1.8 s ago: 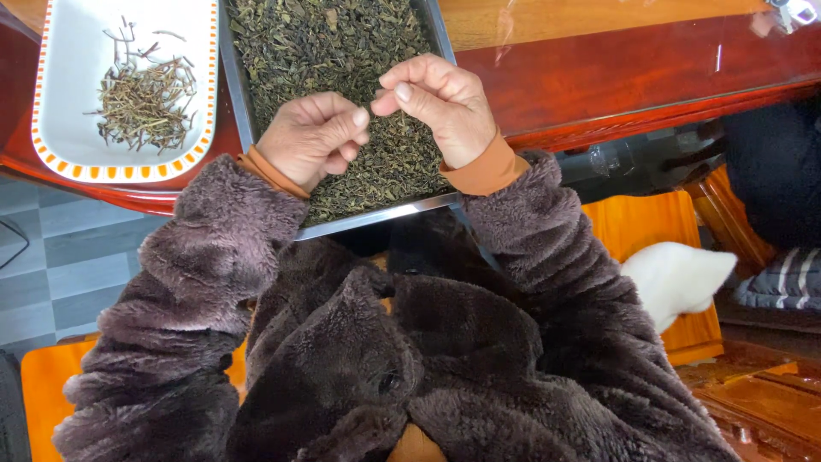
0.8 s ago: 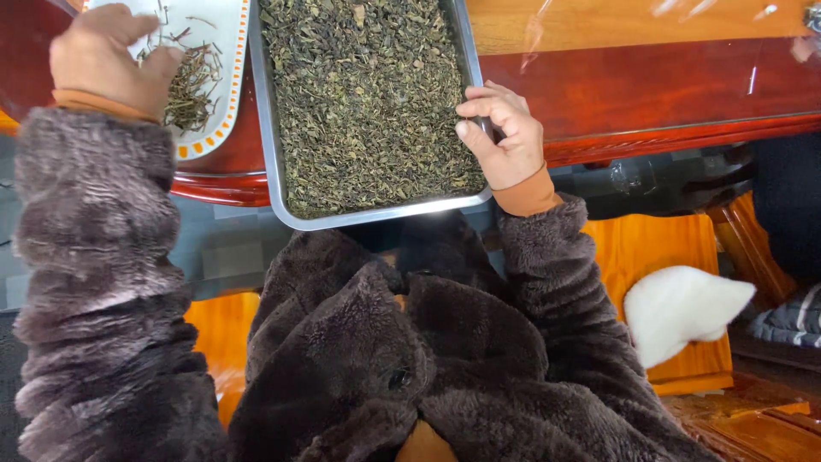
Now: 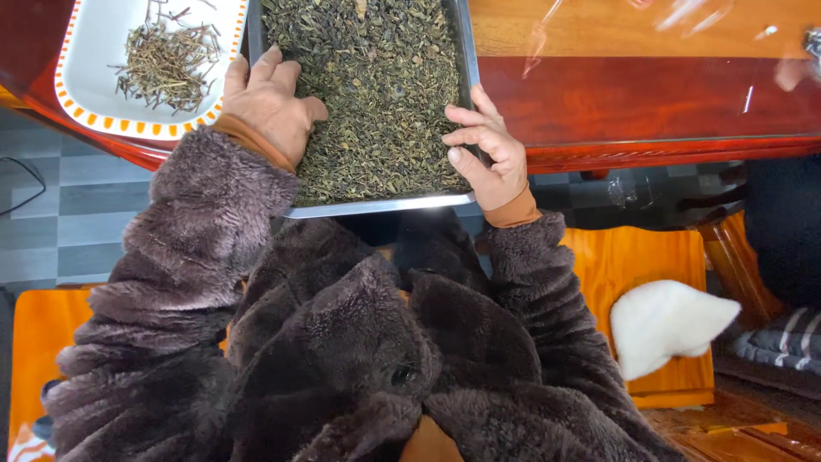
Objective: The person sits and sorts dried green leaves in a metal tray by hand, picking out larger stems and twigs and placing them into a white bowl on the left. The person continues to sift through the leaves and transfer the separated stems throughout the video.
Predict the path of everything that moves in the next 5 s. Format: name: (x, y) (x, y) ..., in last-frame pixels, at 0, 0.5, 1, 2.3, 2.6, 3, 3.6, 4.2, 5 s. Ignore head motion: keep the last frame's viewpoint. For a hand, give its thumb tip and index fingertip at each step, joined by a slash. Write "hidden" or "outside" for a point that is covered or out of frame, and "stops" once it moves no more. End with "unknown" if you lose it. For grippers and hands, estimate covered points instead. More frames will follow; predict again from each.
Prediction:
left hand: (317, 127)/(324, 116) (312, 115)/(302, 117) (318, 112)/(315, 109) (187, 77)/(146, 23) (259, 138)/(244, 96) (280, 161)/(261, 116) (316, 214)/(272, 149) (321, 216)/(280, 156) (255, 198)/(195, 146)
right hand: (452, 151)/(447, 145) (454, 150)/(447, 147) (451, 148)/(445, 143) (455, 149)/(445, 147) (453, 152)/(447, 149) (443, 157)/(446, 151) (433, 123)/(420, 106) (403, 161)/(415, 134) (339, 174)/(324, 106)

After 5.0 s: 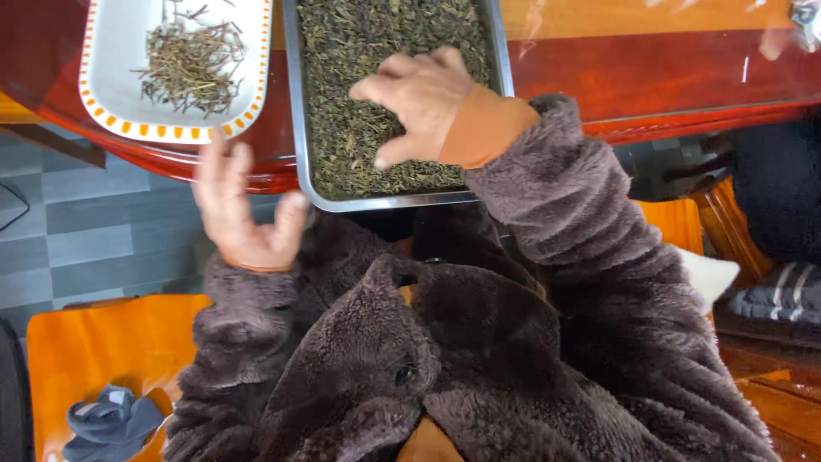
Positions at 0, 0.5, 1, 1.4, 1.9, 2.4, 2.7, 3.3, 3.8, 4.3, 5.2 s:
white bowl with orange-striped rim: (177, 54) (172, 51) (194, 63) (199, 70) (195, 77) (190, 72) (192, 74) (190, 70) (190, 61) stops
left hand: (301, 195)/(242, 146) (230, 129)/(221, 119) (247, 158)/(242, 137) (256, 161)/(253, 152) (243, 182)/(250, 151) (240, 175)/(257, 157) (247, 175)/(259, 157) (244, 171)/(260, 162) (335, 129)/(335, 128) (348, 144)/(347, 120) (344, 122)/(334, 128)
right hand: (377, 164)/(355, 96) (369, 145)/(361, 123) (427, 86)/(420, 79) (440, 106)/(446, 107) (434, 136)/(432, 127) (381, 160)/(389, 172) (388, 109)/(384, 125) (355, 132)/(356, 141) (430, 105)/(419, 110) (371, 131)/(391, 140) (427, 117)/(436, 122)

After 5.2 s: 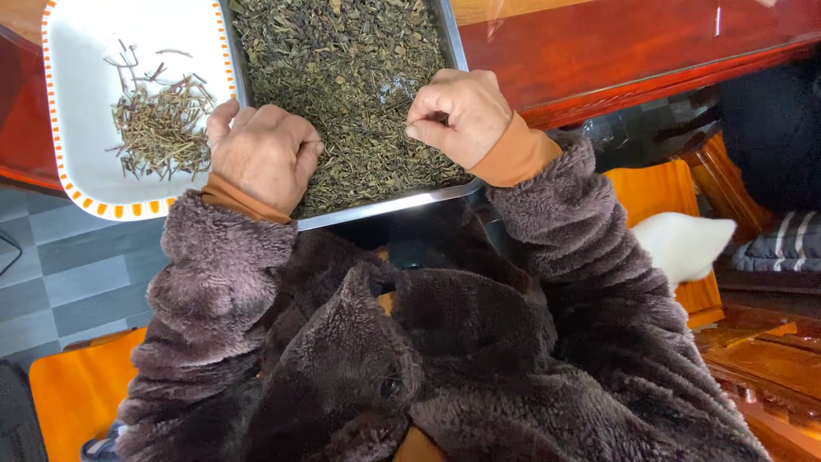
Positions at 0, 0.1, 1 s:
left hand: (319, 136)/(311, 143) (315, 135)/(307, 142) (291, 141)/(294, 110)

